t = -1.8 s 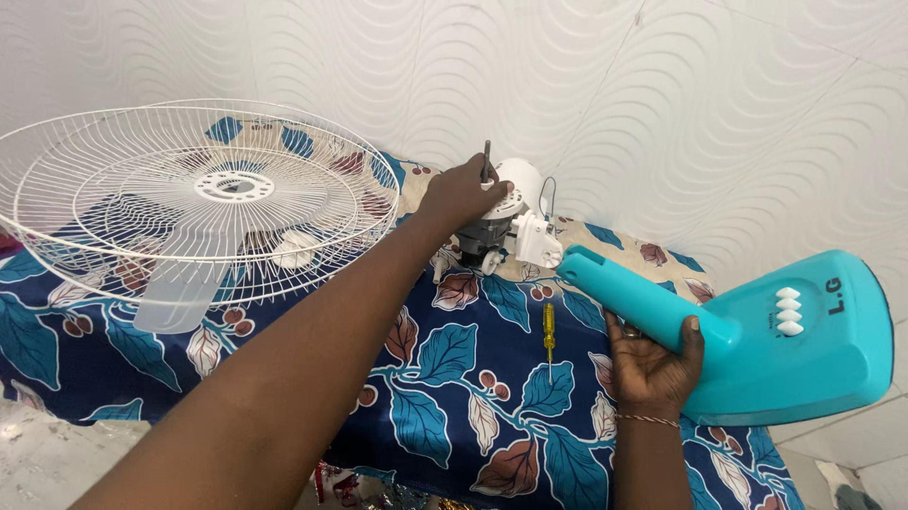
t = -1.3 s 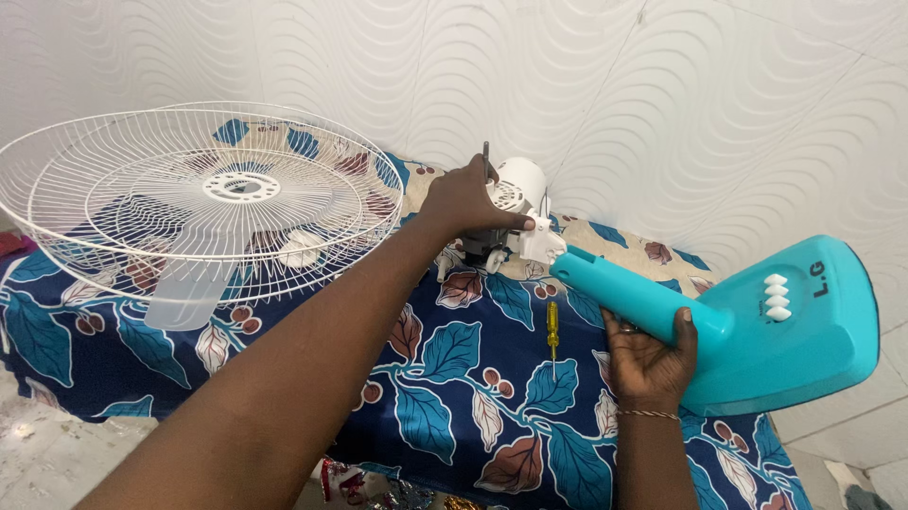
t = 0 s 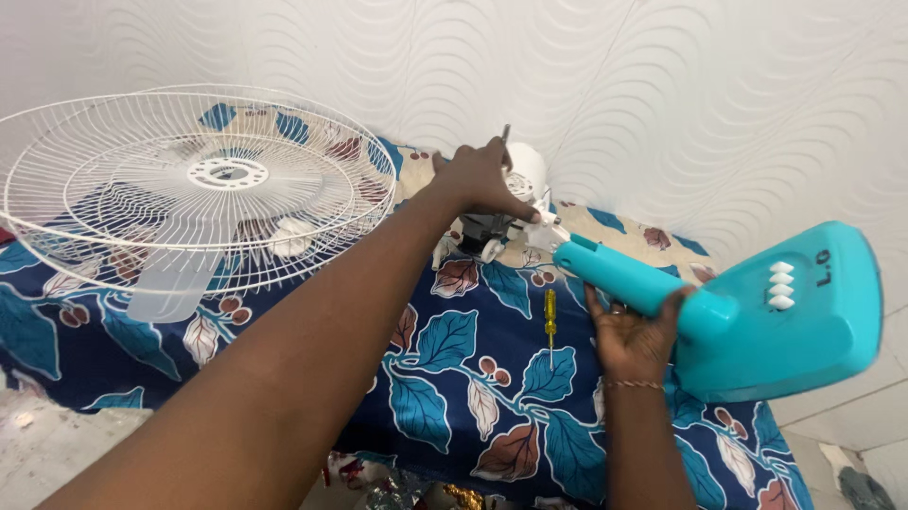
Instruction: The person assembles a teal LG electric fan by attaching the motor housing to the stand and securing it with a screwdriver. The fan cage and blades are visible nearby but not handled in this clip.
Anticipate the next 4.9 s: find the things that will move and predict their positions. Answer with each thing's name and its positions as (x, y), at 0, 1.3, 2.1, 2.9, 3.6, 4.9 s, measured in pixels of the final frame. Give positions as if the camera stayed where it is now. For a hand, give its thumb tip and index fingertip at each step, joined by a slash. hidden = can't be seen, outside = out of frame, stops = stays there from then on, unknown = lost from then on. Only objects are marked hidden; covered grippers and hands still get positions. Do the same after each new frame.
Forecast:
teal LG fan stand: (749, 315) (728, 339) (739, 337) (743, 342) (742, 333) (751, 352)
fan motor with white vented faceplate: (497, 210) (464, 275) (465, 279) (458, 270) (442, 265) (460, 272)
left hand: (533, 226)/(502, 165) (451, 293)/(455, 225) (514, 259)/(534, 251) (520, 248)/(533, 257) (529, 266)/(550, 254) (523, 301)/(536, 269)
right hand: (686, 288)/(653, 268) (658, 319)/(643, 280) (661, 325)/(653, 290) (666, 329)/(657, 293) (668, 316)/(632, 316) (573, 330)/(578, 270)

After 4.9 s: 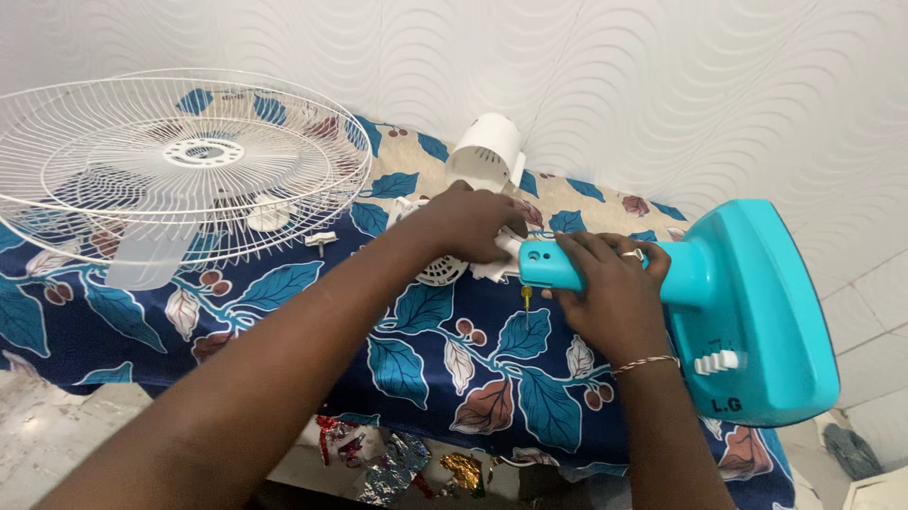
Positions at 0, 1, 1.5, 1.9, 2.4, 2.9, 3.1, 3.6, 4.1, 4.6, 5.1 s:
bundle of thin electrical wires: hidden hidden (517, 221) (528, 210) (528, 217) (517, 215) (517, 214) (525, 204) (535, 204) (539, 197) (534, 197)
left hand: (509, 272)/(521, 242) (502, 271)/(509, 225) (509, 212)/(520, 216) (525, 206)/(529, 192) (522, 213)/(502, 206) (491, 228)/(502, 228) (504, 226)/(502, 220) (511, 206)/(504, 210) (526, 204)/(515, 210) (527, 201)/(523, 196) (523, 208)/(513, 203)
right hand: (557, 296)/(559, 238) (528, 279)/(553, 234) (528, 228)/(536, 217) (530, 231)/(534, 223) (522, 234)/(537, 223) (526, 234)/(529, 217) (520, 232)/(529, 208) (529, 224)/(539, 221) (536, 218)/(551, 209) (532, 219)/(553, 213) (541, 222)/(549, 212)

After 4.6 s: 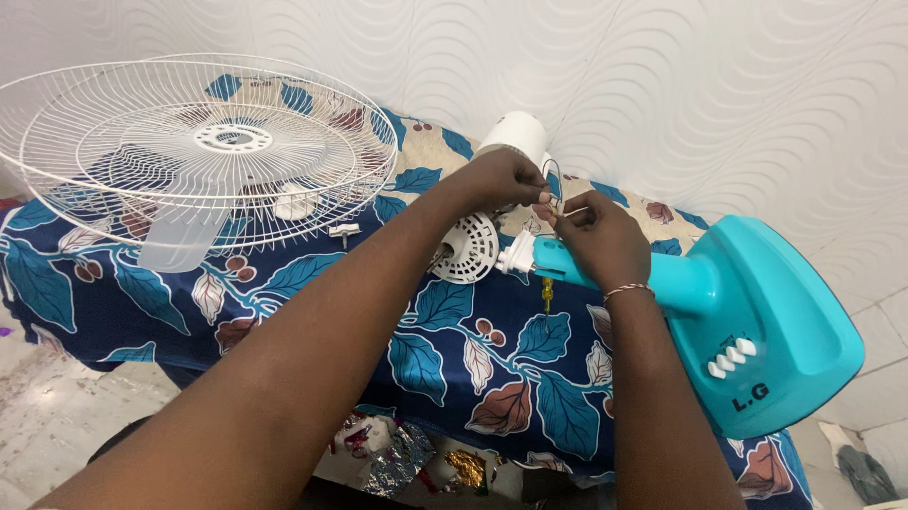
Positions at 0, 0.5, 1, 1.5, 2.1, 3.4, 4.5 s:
left hand: (543, 202)/(538, 197) (538, 208)/(529, 203) (540, 202)/(525, 202) (535, 201)/(536, 193) (538, 207)/(538, 196) (528, 189)/(551, 185) (548, 190)/(543, 187)

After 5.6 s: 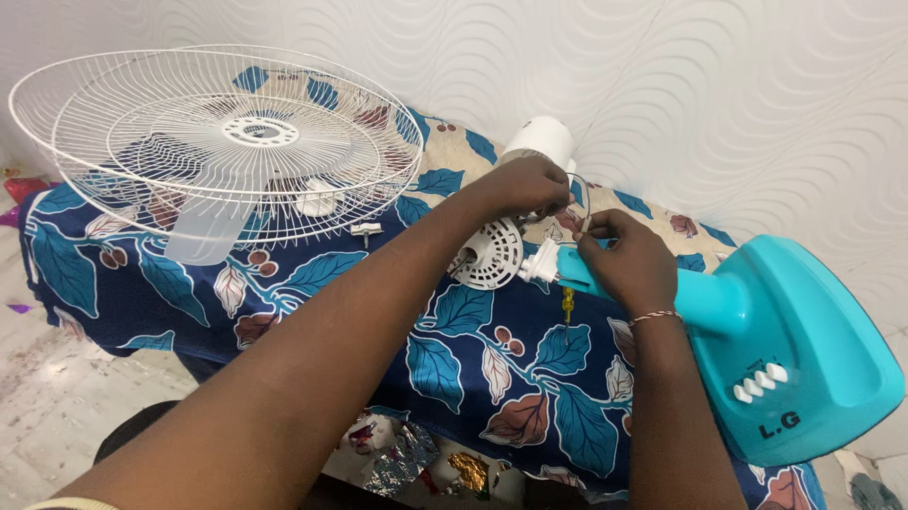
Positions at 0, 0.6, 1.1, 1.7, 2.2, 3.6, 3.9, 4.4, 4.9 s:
left hand: (563, 202)/(548, 211) (573, 213)/(559, 222) (568, 216)/(554, 217) (573, 224)/(560, 218) (575, 222)/(570, 180) (575, 202)/(588, 186) (577, 200)/(586, 188) (566, 210)/(557, 208) (575, 212)/(564, 202)
right hand: (577, 237)/(588, 229) (577, 239)/(587, 228) (577, 236)/(584, 224) (575, 232)/(584, 210) (575, 225)/(592, 201) (580, 223)/(589, 210) (576, 223)/(584, 218) (581, 224)/(593, 227) (579, 219)/(592, 224)

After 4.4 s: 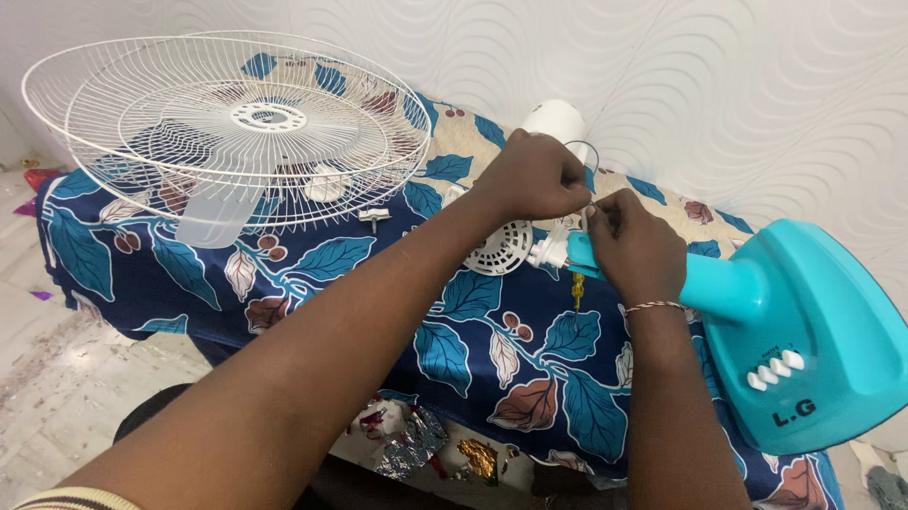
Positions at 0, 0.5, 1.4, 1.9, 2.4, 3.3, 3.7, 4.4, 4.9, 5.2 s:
left hand: (575, 197)/(566, 195) (585, 199)/(573, 189) (588, 210)/(563, 190) (583, 203)/(570, 185) (586, 205)/(575, 183) (595, 211)/(587, 197) (587, 214)/(580, 200) (586, 207)/(567, 195) (587, 212)/(577, 196) (586, 208)/(578, 193)
right hand: (590, 212)/(603, 214) (588, 206)/(602, 212) (589, 204)/(596, 206) (599, 200)/(609, 203) (606, 203)/(626, 176) (605, 199)/(611, 192) (594, 202)/(603, 196) (591, 188)/(600, 181) (598, 185)/(603, 177) (594, 198)/(600, 191)

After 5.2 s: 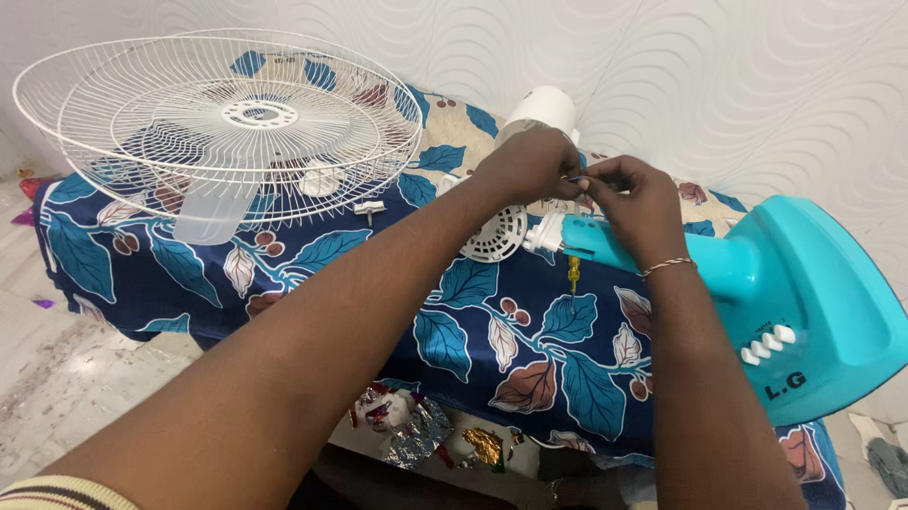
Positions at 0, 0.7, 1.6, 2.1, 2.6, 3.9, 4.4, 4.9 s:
left hand: (578, 193)/(570, 178) (578, 190)/(569, 175) (580, 197)/(560, 182) (580, 190)/(563, 176) (572, 190)/(574, 181) (575, 175)/(573, 172) (572, 182)/(567, 179) (574, 170)/(571, 167)
right hand: (586, 182)/(592, 175) (584, 181)/(589, 177) (592, 188)/(597, 181) (585, 204)/(596, 191) (579, 204)/(599, 194) stops

